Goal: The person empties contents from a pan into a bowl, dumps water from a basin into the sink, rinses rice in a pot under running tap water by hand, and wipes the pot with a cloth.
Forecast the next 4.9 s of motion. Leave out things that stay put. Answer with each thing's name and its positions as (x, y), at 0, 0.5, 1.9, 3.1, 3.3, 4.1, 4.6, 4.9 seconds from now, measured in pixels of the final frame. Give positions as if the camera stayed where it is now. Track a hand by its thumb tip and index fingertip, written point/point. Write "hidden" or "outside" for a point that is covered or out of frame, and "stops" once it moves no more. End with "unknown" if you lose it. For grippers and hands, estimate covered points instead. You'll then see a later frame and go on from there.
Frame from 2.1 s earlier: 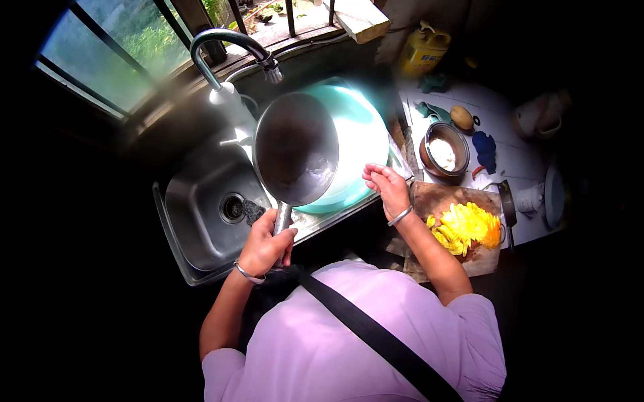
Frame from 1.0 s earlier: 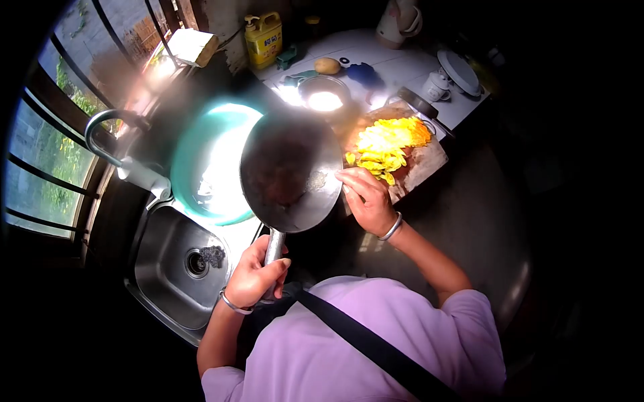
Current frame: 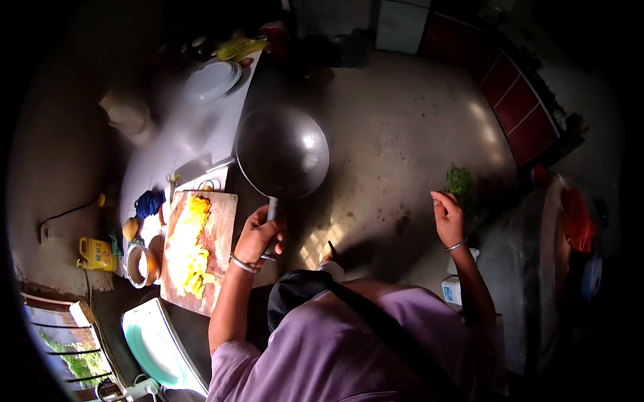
metal wok pan with handle: (283, 153) (286, 70) outside stops
left hand: (283, 221)/(282, 220) (282, 111)/(281, 111) (299, 6)/(299, 7) (301, 4)/(300, 5) stops
right hand: (438, 201)/(434, 193) (390, 101)/(383, 92) (304, 11)/(304, 11) (308, 14)/(306, 14) (307, 14)/(307, 15) (303, 11)/(302, 11) (307, 10)/(307, 11) (301, 14)/(304, 17)

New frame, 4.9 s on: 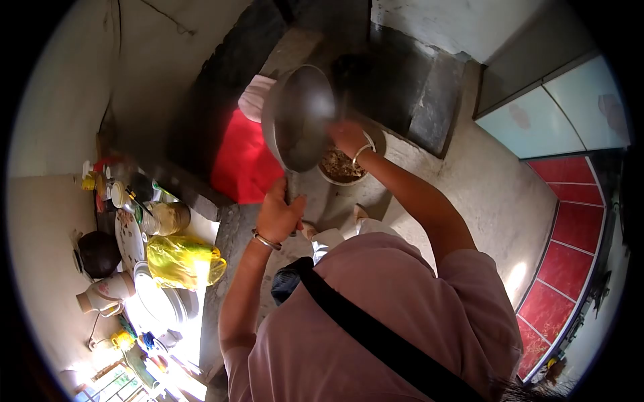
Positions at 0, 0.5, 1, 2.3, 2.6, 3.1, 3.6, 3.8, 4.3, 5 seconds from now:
metal wok pan with handle: (299, 119) (295, 116) (304, 117) (300, 113) (302, 111) (331, 120) (313, 120) (313, 119) (298, 121) (279, 126)
left hand: (304, 198)/(299, 190) (303, 195)/(294, 191) (309, 197)/(303, 187) (306, 196)/(300, 184) (306, 198)/(300, 188) (311, 203)/(300, 186) (306, 200)/(298, 185) (309, 201)/(302, 189) (304, 203)/(296, 195) (295, 226)/(297, 214)
right hand: (323, 129)/(332, 133) (340, 132)/(338, 135) (328, 117)/(331, 127) (343, 134)/(342, 133) (343, 134)/(341, 133) (340, 137)/(336, 129) (339, 132)/(335, 129) (319, 128)/(325, 116) (339, 125)/(345, 127) (351, 140)/(352, 138)

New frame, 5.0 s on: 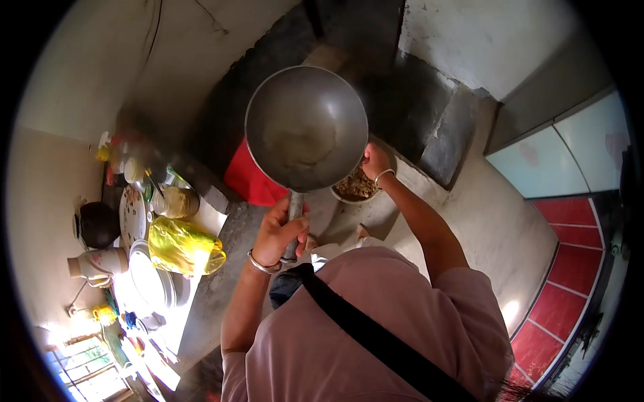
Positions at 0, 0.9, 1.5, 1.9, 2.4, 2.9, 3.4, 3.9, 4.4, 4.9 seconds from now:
metal wok pan with handle: (306, 129) (238, 249) (190, 364) (197, 386) (183, 384) (141, 359) (119, 319) (128, 299) (129, 292) (126, 309)
left hand: (306, 222)/(309, 211) (250, 324)/(251, 318) outside/(217, 400) outside (234, 383)/(236, 380) outside outside outside outside outside
right hand: (365, 157)/(367, 155) (383, 175)/(385, 172) (200, 346)/(206, 348) (193, 385)/(197, 383) (176, 385)/(176, 384) (143, 366)/(144, 364) (121, 324)/(122, 322) (129, 305)/(129, 301) (130, 297)/(133, 292) (112, 334)/(116, 334)

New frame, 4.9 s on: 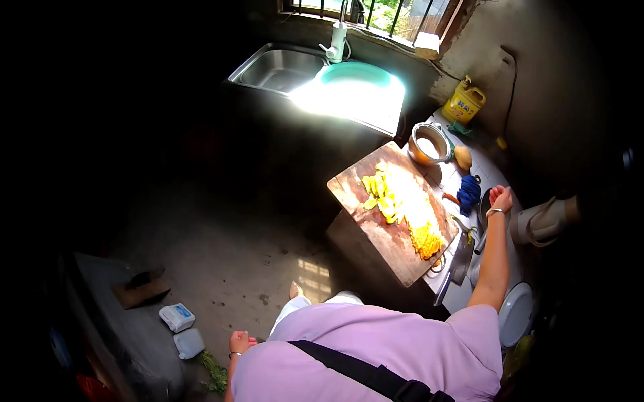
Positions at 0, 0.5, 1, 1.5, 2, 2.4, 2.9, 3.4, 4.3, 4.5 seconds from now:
turquoise plastic basin: (357, 88) (357, 88) (357, 88) (357, 88) (359, 103) (357, 92) (367, 90) (370, 83) (372, 60) (371, 57)
left hand: (247, 331)/(246, 332) (220, 229)/(221, 231) (221, 139)/(222, 141) (255, 78)/(255, 80) (314, 80)/(312, 85) (321, 84)/(318, 88) (326, 84)/(325, 89) (327, 91)/(327, 95) (277, 77)/(280, 80) (273, 79)/(276, 82)
right hand: (508, 186)/(499, 186) (386, 94)/(370, 92) (345, 82)/(342, 87) (340, 97)/(348, 95) (391, 102)/(401, 106) (389, 101)/(392, 101) (407, 86)/(408, 86) (400, 61)/(404, 64) (391, 33)/(396, 36) (387, 30)/(394, 32)

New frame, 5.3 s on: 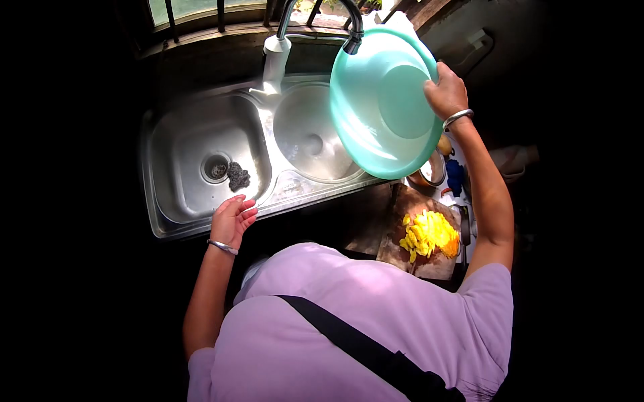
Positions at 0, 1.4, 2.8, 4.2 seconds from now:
turquoise plastic basin: (387, 103) (398, 115) (413, 134) (409, 130)
left hand: (239, 198)/(244, 197) (340, 129)/(305, 113) (335, 140)/(312, 126) (308, 132)/(316, 133)
right hand: (430, 81)/(436, 78) (460, 119)/(455, 108) (474, 143)/(469, 130) (478, 138)/(475, 128)

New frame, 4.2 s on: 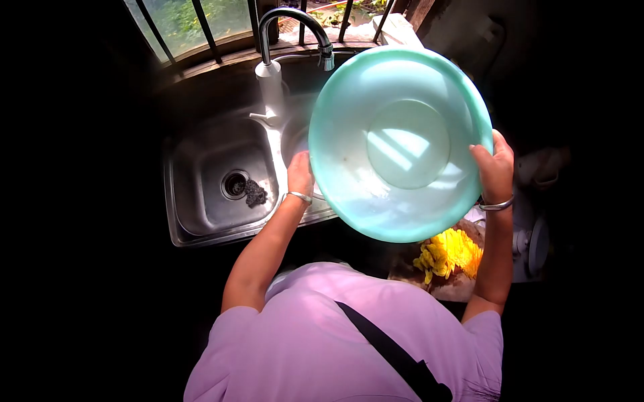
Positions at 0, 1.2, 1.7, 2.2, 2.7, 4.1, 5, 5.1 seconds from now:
turquoise plastic basin: (401, 144) (392, 138) (389, 136) (387, 135) (370, 116) (356, 140) (350, 144) (350, 144)
left hand: (305, 153)/(314, 153) (293, 158)/(298, 157) (302, 148)/(304, 153) (302, 150)/(303, 153) (271, 168)/(277, 170) unknown
right hand: (476, 146)/(473, 134) (469, 135)/(465, 124) (464, 130)/(461, 119) (460, 126)/(457, 116) (426, 99)/(426, 94) (401, 151)/(402, 153) stops

